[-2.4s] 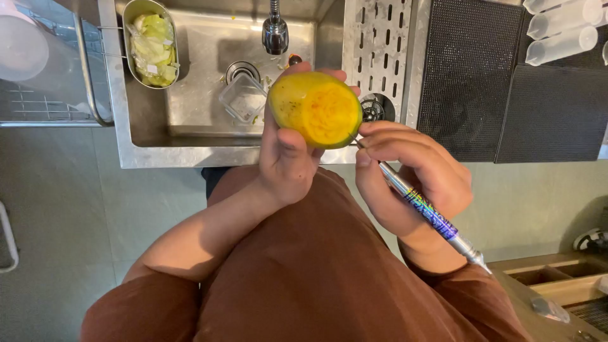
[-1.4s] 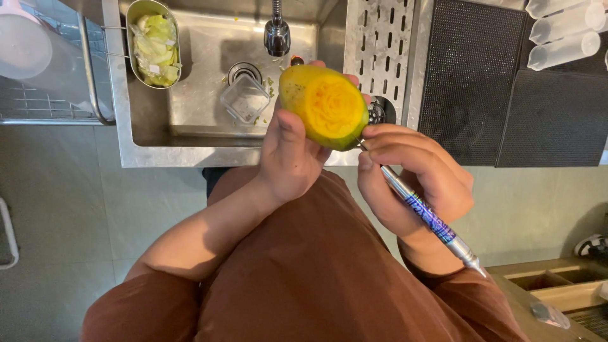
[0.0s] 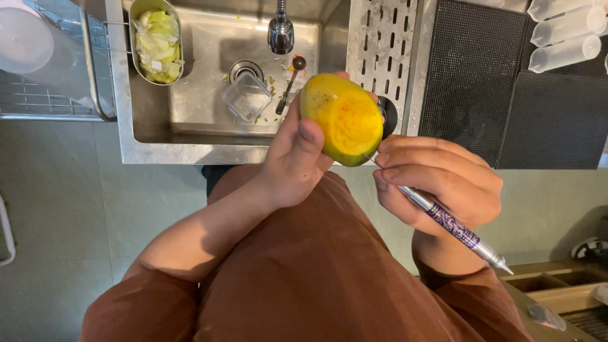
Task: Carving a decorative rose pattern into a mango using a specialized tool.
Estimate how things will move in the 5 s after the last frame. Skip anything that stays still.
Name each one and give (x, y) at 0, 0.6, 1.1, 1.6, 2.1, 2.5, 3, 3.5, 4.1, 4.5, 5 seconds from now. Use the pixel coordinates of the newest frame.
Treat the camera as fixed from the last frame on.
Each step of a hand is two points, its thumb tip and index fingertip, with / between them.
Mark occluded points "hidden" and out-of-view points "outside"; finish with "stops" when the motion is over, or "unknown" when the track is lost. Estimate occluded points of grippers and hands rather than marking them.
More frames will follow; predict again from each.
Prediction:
carved yellow-green mango: (342, 119) (343, 119) (343, 118) (335, 117) (334, 119) (336, 119) (329, 115) (322, 115) (311, 109) stops
silver carving knife with iridescent grip: (444, 219) (442, 220) (439, 221) (437, 226) (428, 220) (427, 221) (427, 217) (410, 216) (392, 212) stops
left hand: (305, 127)/(338, 83) (306, 126)/(341, 82) (305, 126)/(341, 82) (298, 132)/(328, 79) (304, 149)/(325, 79) (306, 151)/(328, 79) (290, 128)/(320, 76) (278, 96)/(316, 70) (272, 110)/(292, 60) (276, 115)/(289, 65) (277, 117)/(288, 66)
right hand: (375, 165)/(390, 166) (374, 166)/(394, 166) (374, 162)/(392, 164) (380, 171)/(399, 175) (377, 166)/(393, 170) (378, 164)/(391, 169) (375, 164)/(391, 165) (357, 165)/(372, 167) (341, 159)/(355, 157) stops

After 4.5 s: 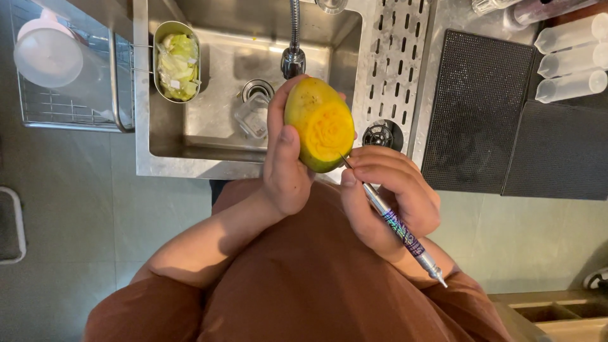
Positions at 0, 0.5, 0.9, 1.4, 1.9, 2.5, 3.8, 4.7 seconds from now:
silver carving knife with iridescent grip: (394, 222) (395, 223) (398, 222) (401, 221) (415, 223) (422, 218) stops
left hand: (287, 129)/(301, 84) (288, 131)/(300, 84) (288, 127)/(299, 84) (288, 125)/(304, 84) (289, 120)/(311, 80) (289, 117)/(318, 82) (288, 119)/(317, 85) (279, 120)/(313, 82)

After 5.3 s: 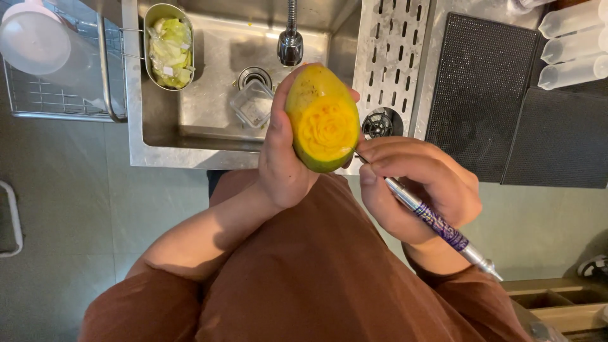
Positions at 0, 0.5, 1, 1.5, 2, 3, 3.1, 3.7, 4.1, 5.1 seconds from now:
carved yellow-green mango: (323, 118) (323, 118) (332, 119) (333, 120) (333, 120) (332, 120) (333, 120) (327, 119) (322, 118) (311, 120)
left hand: (275, 115)/(312, 72) (277, 118)/(313, 73) (283, 105)/(329, 78) (285, 104)/(333, 78) (285, 106)/(330, 77) (289, 111)/(327, 74) (290, 114)/(328, 75) (287, 125)/(316, 74) (283, 133)/(305, 71) (275, 152)/(283, 79)

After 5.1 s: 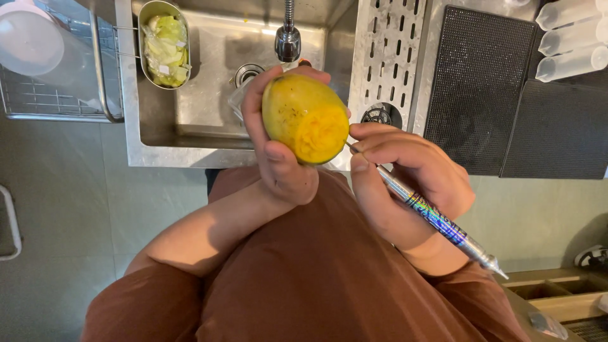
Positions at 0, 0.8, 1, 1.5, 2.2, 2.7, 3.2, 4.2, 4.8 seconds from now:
carved yellow-green mango: (306, 118) (305, 116) (306, 115) (304, 112) (310, 105) (314, 107) (316, 109) (314, 109) (320, 113)
silver carving knife with iridescent grip: (427, 211) (424, 211) (423, 212) (419, 211) (413, 211) (410, 213) (411, 214) (442, 209) (408, 212)
left hand: (270, 152)/(277, 76) (266, 143)/(277, 73) (265, 137)/(282, 71) (261, 127)/(282, 67) (260, 107)/(291, 62) (263, 89)/(329, 85) (266, 99)/(306, 68) (274, 100)/(319, 71) (330, 167)/(308, 73)
right hand: (356, 152)/(369, 152) (354, 154)/(366, 152) (355, 154)/(367, 153) (350, 156)/(363, 153) (350, 152)/(362, 152) (348, 157)/(363, 160) (349, 157)/(361, 159) (376, 161)/(395, 168) (354, 165)/(372, 167)

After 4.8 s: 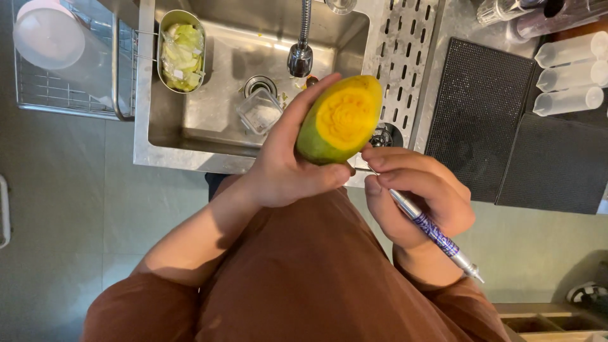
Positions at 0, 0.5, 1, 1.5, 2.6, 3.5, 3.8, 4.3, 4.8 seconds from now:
carved yellow-green mango: (339, 120) (346, 120) (346, 121) (345, 121) (349, 126) (353, 130) stops
silver carving knife with iridescent grip: (419, 219) (418, 221) (420, 221) (421, 223) (439, 222) (453, 222) (456, 224) (462, 223) (462, 226)
left hand: (345, 172)/(331, 82) (347, 170)/(335, 82) (348, 171)/(333, 82) (347, 172)/(334, 83) (348, 174)/(338, 87) (348, 177)/(347, 90) (345, 179)/(354, 88) (349, 181)/(357, 91) (350, 177)/(350, 91)
right hand: (368, 171)/(386, 174) (369, 164)/(385, 168) (366, 164)/(381, 165) (367, 164)/(380, 164) (370, 168)/(382, 167) (375, 175)/(385, 174) (377, 178)/(382, 174) (379, 169)/(389, 173) (380, 165)/(391, 171)

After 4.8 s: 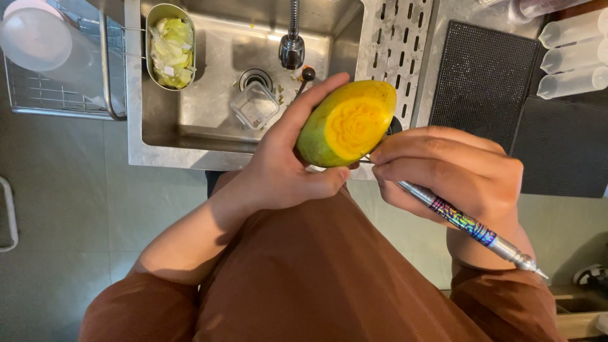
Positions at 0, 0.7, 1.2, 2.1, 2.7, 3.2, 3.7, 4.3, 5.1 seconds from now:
left hand: (343, 171)/(339, 83) (345, 172)/(337, 81) (352, 172)/(332, 86) (352, 174)/(336, 89) (350, 176)/(336, 90) (350, 176)/(337, 92) (351, 177)/(340, 94) (354, 172)/(332, 87) (363, 158)/(325, 86)
right hand: (372, 158)/(383, 164) (376, 160)/(387, 161) (380, 165)/(402, 168) (384, 164)/(399, 161) (384, 166)/(397, 162) (382, 170)/(394, 167) (386, 169)/(395, 167) (388, 160)/(398, 156) (387, 146)/(403, 149)

